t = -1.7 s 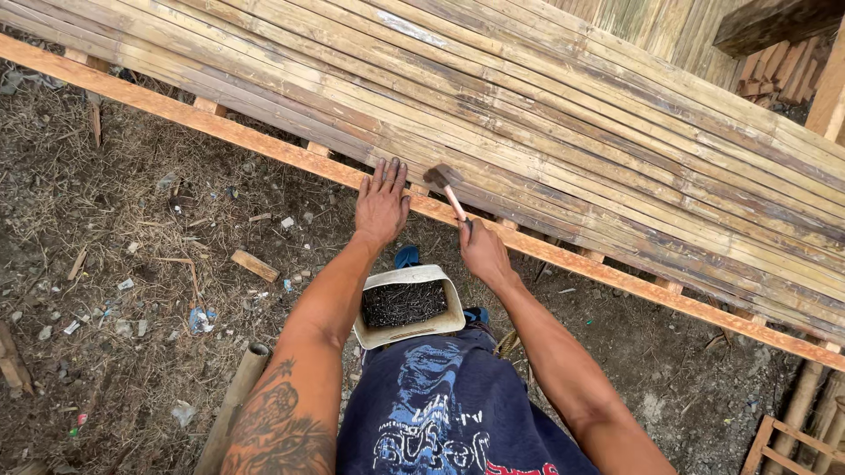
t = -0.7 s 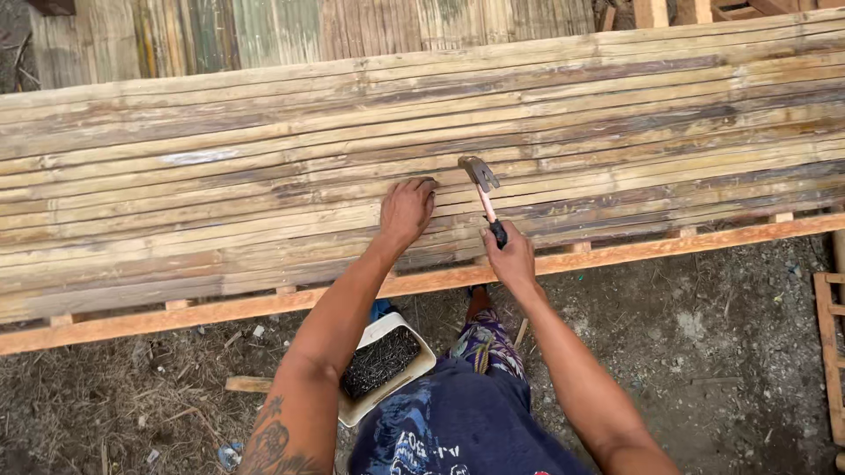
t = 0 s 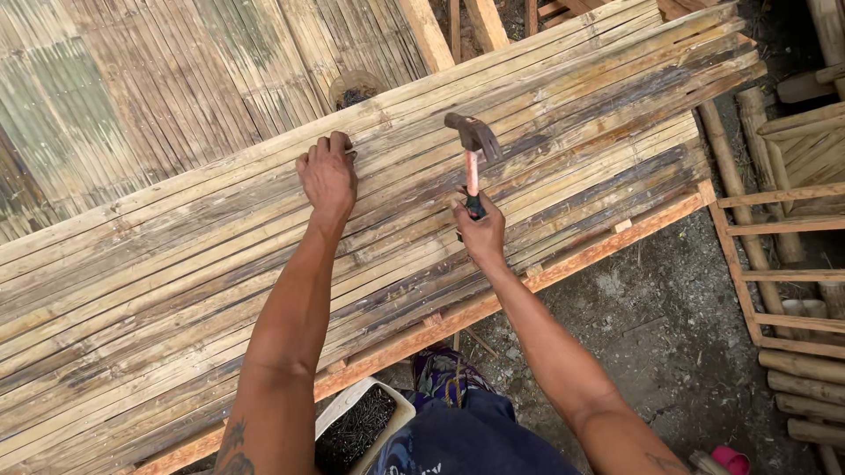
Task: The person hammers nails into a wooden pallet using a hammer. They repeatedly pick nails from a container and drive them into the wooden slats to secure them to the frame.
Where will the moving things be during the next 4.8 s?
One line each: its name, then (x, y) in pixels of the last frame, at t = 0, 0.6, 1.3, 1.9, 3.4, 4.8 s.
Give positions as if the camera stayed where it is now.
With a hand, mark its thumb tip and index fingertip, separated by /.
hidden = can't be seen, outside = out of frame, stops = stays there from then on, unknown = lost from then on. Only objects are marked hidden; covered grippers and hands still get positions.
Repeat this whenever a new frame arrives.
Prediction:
claw hammer with pink and black handle: (473, 169) (478, 232) (591, 248) (628, 195) (633, 196) (668, 274)
left hand: (356, 157)/(348, 141) (386, 313)/(381, 282) (540, 273)/(547, 246) (554, 270)/(561, 247) (618, 213)/(618, 199) (593, 225)/(606, 208)
right hand: (454, 204)/(460, 187) (461, 266)/(472, 258) (571, 268)/(573, 260) (610, 221)/(613, 215) (614, 220)/(618, 214) (661, 271)/(662, 262)

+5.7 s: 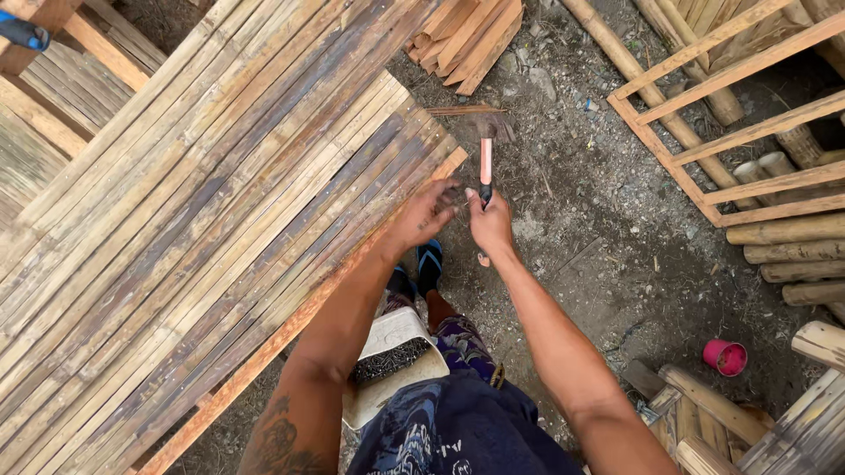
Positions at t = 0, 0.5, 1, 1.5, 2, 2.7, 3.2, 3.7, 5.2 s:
claw hammer with pink and black handle: (486, 162) (425, 187) (433, 195) (437, 184) (432, 177) (437, 180) (395, 225) (363, 237) (366, 237)
left hand: (446, 203)/(454, 178) (376, 183)/(377, 177) (391, 174)/(387, 169) (402, 184)/(388, 157) (401, 184)/(367, 152) (440, 333)/(449, 323) (413, 346)/(422, 329) (309, 233)/(306, 228) (406, 339)/(411, 328)
right hand: (472, 189)/(480, 204) (440, 217)/(449, 212) (446, 222)/(449, 215) (453, 212)/(460, 211) (441, 210)/(443, 203) (448, 199)/(464, 194) (411, 248)/(428, 241) (381, 255)/(395, 252) (386, 255)/(400, 247)

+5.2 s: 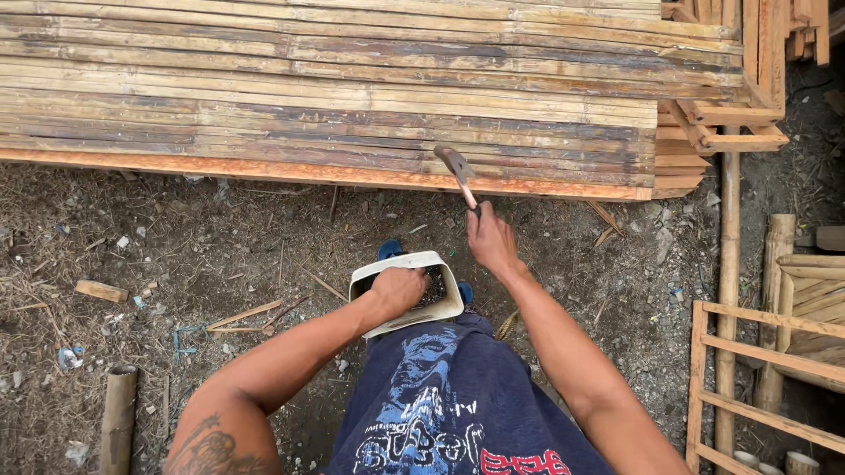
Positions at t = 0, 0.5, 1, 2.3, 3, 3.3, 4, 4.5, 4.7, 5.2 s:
claw hammer with pink and black handle: (465, 187) (472, 176) (455, 166) (365, 154) (383, 163) (398, 142) (382, 163) (290, 158) (284, 134) (317, 135)
left hand: (415, 293)/(420, 288) (426, 312)/(431, 306) (383, 238)/(393, 222) (337, 151)/(342, 131) (357, 283)/(362, 279) (347, 276)/(356, 268) (269, 152)/(267, 143) (283, 152)/(277, 146) (268, 160)/(258, 136) (272, 158)/(255, 132)
right hand: (472, 211)/(482, 214) (479, 200)/(489, 204) (461, 188)/(471, 198) (375, 181)/(389, 187) (388, 184)/(396, 175) (397, 174)/(404, 176) (391, 187)/(402, 192) (306, 179)/(318, 176) (302, 164)/(314, 166) (305, 165)/(312, 165)

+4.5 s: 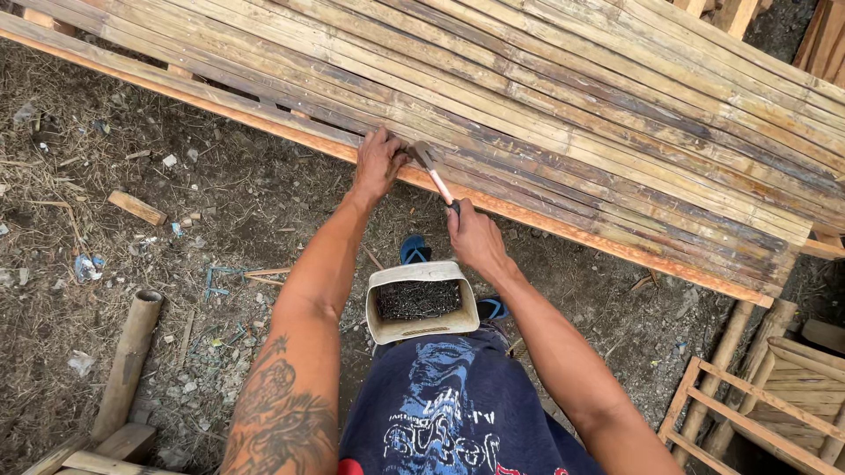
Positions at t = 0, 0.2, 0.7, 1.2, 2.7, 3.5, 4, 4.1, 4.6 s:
claw hammer with pink and black handle: (438, 182) (458, 166) (497, 183) (482, 199) (442, 198) (418, 182) (415, 161) (436, 176) (426, 195)
left hand: (411, 160)/(407, 151) (397, 164)/(399, 138) (397, 161)/(391, 128) (399, 164)/(390, 131) (363, 233)/(381, 227) (376, 162)/(385, 129) (367, 152)/(368, 111) (367, 149)/(370, 110) (382, 154)/(385, 118)
right hand: (449, 210)/(460, 210) (468, 205)/(475, 207) (476, 210)/(472, 206) (449, 201)/(456, 200) (433, 226)/(437, 235) (417, 211)/(423, 216) (416, 197)/(422, 205) (416, 212)/(423, 208) (416, 219)/(419, 223)

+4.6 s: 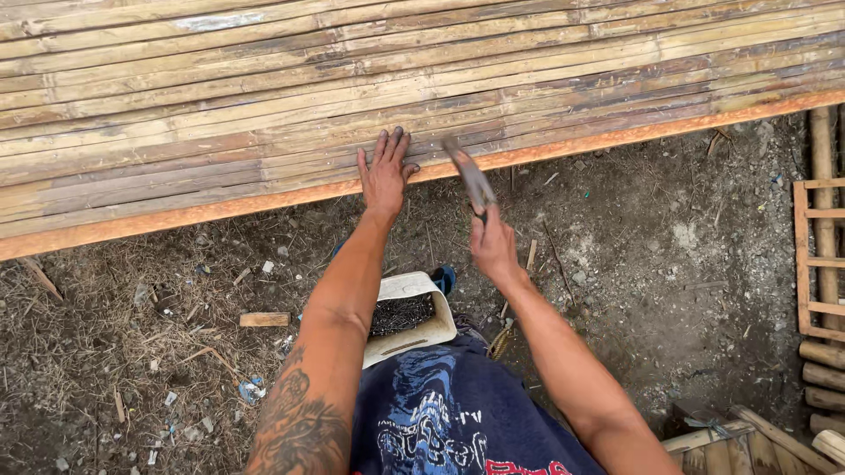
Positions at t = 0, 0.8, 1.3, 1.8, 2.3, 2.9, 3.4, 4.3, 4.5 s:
claw hammer with pink and black handle: (474, 189) (468, 184) (450, 186) (454, 190) (448, 177) (499, 189) (440, 147) (409, 184) (411, 186)
left hand: (416, 168)/(407, 134) (384, 289)/(385, 285) (385, 297)/(398, 289) (408, 154)/(408, 147) (413, 166)/(415, 144) (389, 230)/(394, 225) (369, 284)/(373, 279) (348, 158)/(344, 148) (349, 161)/(345, 151)
right hand: (473, 215)/(476, 217) (466, 211)/(473, 219) (448, 215)/(455, 221) (457, 216)/(464, 225) (453, 206)/(461, 215) (475, 193)/(473, 191) (449, 164)/(450, 162) (419, 211)/(429, 215) (422, 220)/(430, 221)

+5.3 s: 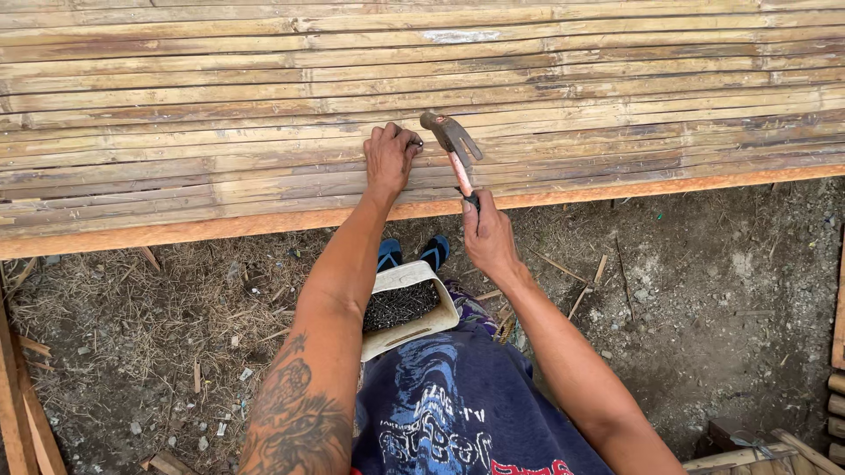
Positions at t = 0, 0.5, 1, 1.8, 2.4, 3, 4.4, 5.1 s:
claw hammer with pink and black handle: (459, 169) (458, 168) (483, 178) (504, 171) (533, 176) (514, 147) (428, 179) (422, 160)
left hand: (420, 146)/(418, 139) (405, 155)/(400, 141) (384, 145)/(366, 121) (386, 149)/(371, 138) (386, 149)/(371, 138) (368, 261)/(376, 259) (380, 149)/(380, 141) (393, 141)/(390, 134)
right hand: (464, 198)/(468, 198) (466, 203)/(474, 207) (470, 210)/(481, 219) (497, 194)/(503, 193) (501, 186)/(506, 189) (508, 183)/(512, 187) (436, 212)/(445, 214) (428, 194)/(438, 199)

